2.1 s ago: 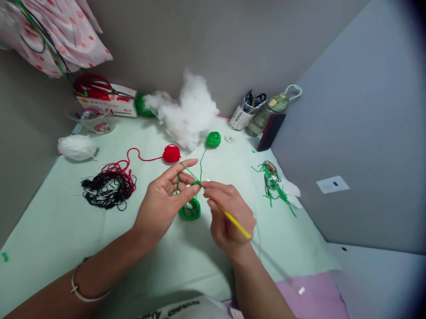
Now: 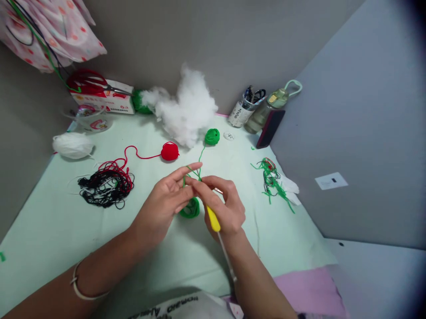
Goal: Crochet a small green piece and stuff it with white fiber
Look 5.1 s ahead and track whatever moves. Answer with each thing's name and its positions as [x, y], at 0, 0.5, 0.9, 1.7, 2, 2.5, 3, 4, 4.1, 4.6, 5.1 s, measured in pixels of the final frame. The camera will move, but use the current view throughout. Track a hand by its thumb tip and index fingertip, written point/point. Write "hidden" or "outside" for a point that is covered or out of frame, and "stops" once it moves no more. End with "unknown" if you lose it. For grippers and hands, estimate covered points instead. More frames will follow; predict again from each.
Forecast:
yellow-handled crochet hook: [214, 220] [221, 210] [238, 185] [246, 196] [249, 181] [250, 180] [245, 200] [252, 179] [241, 184] [245, 188] [251, 182]
right hand: [205, 193]/[195, 186] [209, 189]/[198, 182] [219, 178]/[209, 178] [218, 187]/[207, 182] [229, 177]/[218, 177] [230, 179]/[217, 180] [219, 192]/[208, 184] [228, 178]/[216, 176] [222, 177]/[211, 177] [222, 184]/[209, 181] [234, 179]/[222, 178]

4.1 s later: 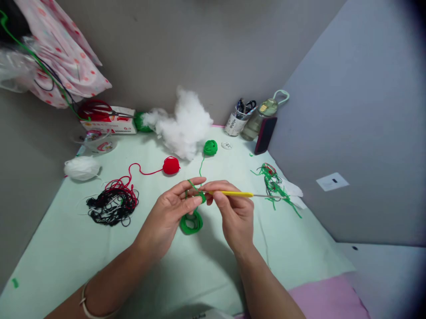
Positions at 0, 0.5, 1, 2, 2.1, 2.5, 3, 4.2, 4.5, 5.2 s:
yellow-handled crochet hook: [236, 194] [241, 198] [245, 191] [213, 236] [213, 237] [240, 201] [240, 191] [221, 234] [251, 196] [242, 186]
right hand: [219, 189]/[209, 189] [219, 195]/[207, 193] [230, 189]/[219, 189] [205, 207]/[192, 203] [205, 204]/[194, 200] [216, 196]/[209, 193] [219, 189]/[210, 189] [204, 207]/[191, 202] [221, 192]/[212, 191] [223, 185]/[215, 186]

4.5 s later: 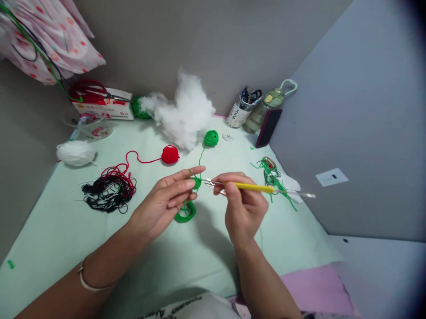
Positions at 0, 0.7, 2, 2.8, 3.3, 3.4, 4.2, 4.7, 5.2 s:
yellow-handled crochet hook: [254, 187] [244, 176] [245, 198] [247, 181] [248, 180] [249, 185] [243, 184] [247, 178] [243, 175]
left hand: [201, 182]/[207, 170] [199, 180]/[202, 166] [202, 184]/[200, 183] [205, 186]/[206, 166] [200, 186]/[201, 167] [200, 186]/[201, 167] [204, 185]/[206, 166] stops
right hand: [223, 182]/[213, 180] [225, 174]/[217, 175] [217, 189]/[207, 185] [223, 178]/[214, 180] [226, 178]/[215, 181] [224, 181]/[214, 183] [221, 180]/[212, 180] [227, 175]/[219, 177] [225, 174]/[217, 177]

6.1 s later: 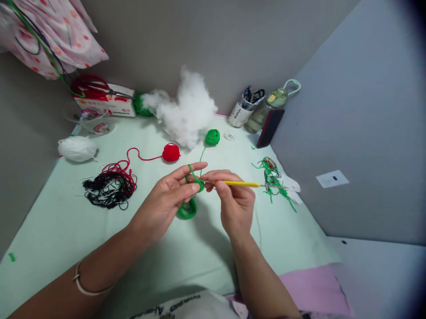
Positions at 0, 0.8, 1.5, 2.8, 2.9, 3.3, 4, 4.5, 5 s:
yellow-handled crochet hook: [241, 183] [224, 211] [247, 174] [239, 182] [244, 177] [248, 191] [242, 185] [236, 184] [248, 175]
left hand: [203, 182]/[205, 163] [203, 180]/[206, 166] [203, 182]/[204, 166] [204, 183]/[207, 168] [204, 183]/[208, 168] [200, 184]/[202, 167] [206, 182]/[207, 166] [204, 180]/[206, 168] [201, 183]/[205, 172]
right hand: [220, 179]/[211, 180] [210, 188]/[201, 180] [232, 173]/[218, 177] [221, 176]/[212, 176] [225, 174]/[215, 176] [222, 185]/[211, 183] [215, 181]/[206, 179] [219, 179]/[209, 178] [231, 174]/[219, 178]

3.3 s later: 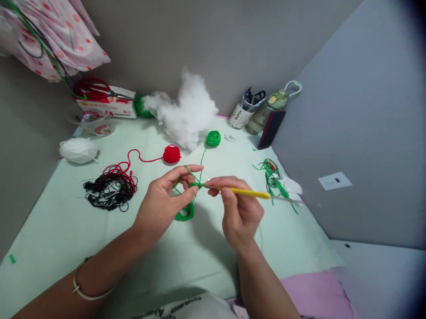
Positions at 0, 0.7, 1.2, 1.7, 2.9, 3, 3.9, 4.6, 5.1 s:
yellow-handled crochet hook: [250, 193] [243, 188] [237, 186] [249, 177] [248, 184] [250, 186] [237, 202] [247, 178] [245, 193]
right hand: [223, 187]/[212, 185] [216, 183]/[206, 181] [220, 181]/[210, 180] [232, 176]/[220, 180] [229, 181]/[219, 181] [229, 181]/[219, 181] [215, 189]/[205, 183] [230, 176]/[219, 179] [220, 188]/[209, 184]

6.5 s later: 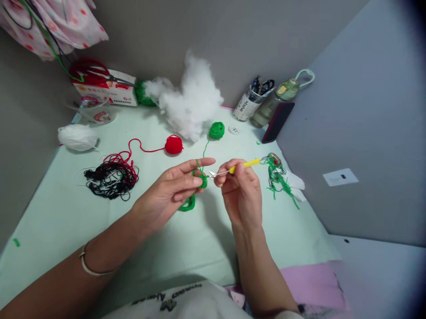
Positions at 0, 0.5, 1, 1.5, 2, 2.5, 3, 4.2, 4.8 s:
yellow-handled crochet hook: [245, 165] [220, 208] [280, 176] [259, 177] [241, 214] [225, 207] [249, 176] [258, 177] [259, 173]
small green crochet piece: [202, 180] [200, 178] [193, 168] [202, 177] [203, 175] [203, 176] [206, 177] [202, 178] [201, 178]
left hand: [207, 179]/[214, 162] [208, 173]/[208, 157] [199, 167]/[202, 154] [206, 172]/[203, 170] [205, 173]/[201, 170] [212, 177]/[209, 157] [210, 175]/[209, 157] [204, 178]/[209, 159] [201, 169]/[209, 157]
right hand: [236, 163]/[225, 169] [211, 181]/[203, 174] [244, 169]/[233, 169] [231, 171]/[222, 172] [216, 186]/[205, 181] [214, 182]/[202, 176] [218, 173]/[208, 171] [230, 175]/[219, 177] [231, 171]/[221, 174]

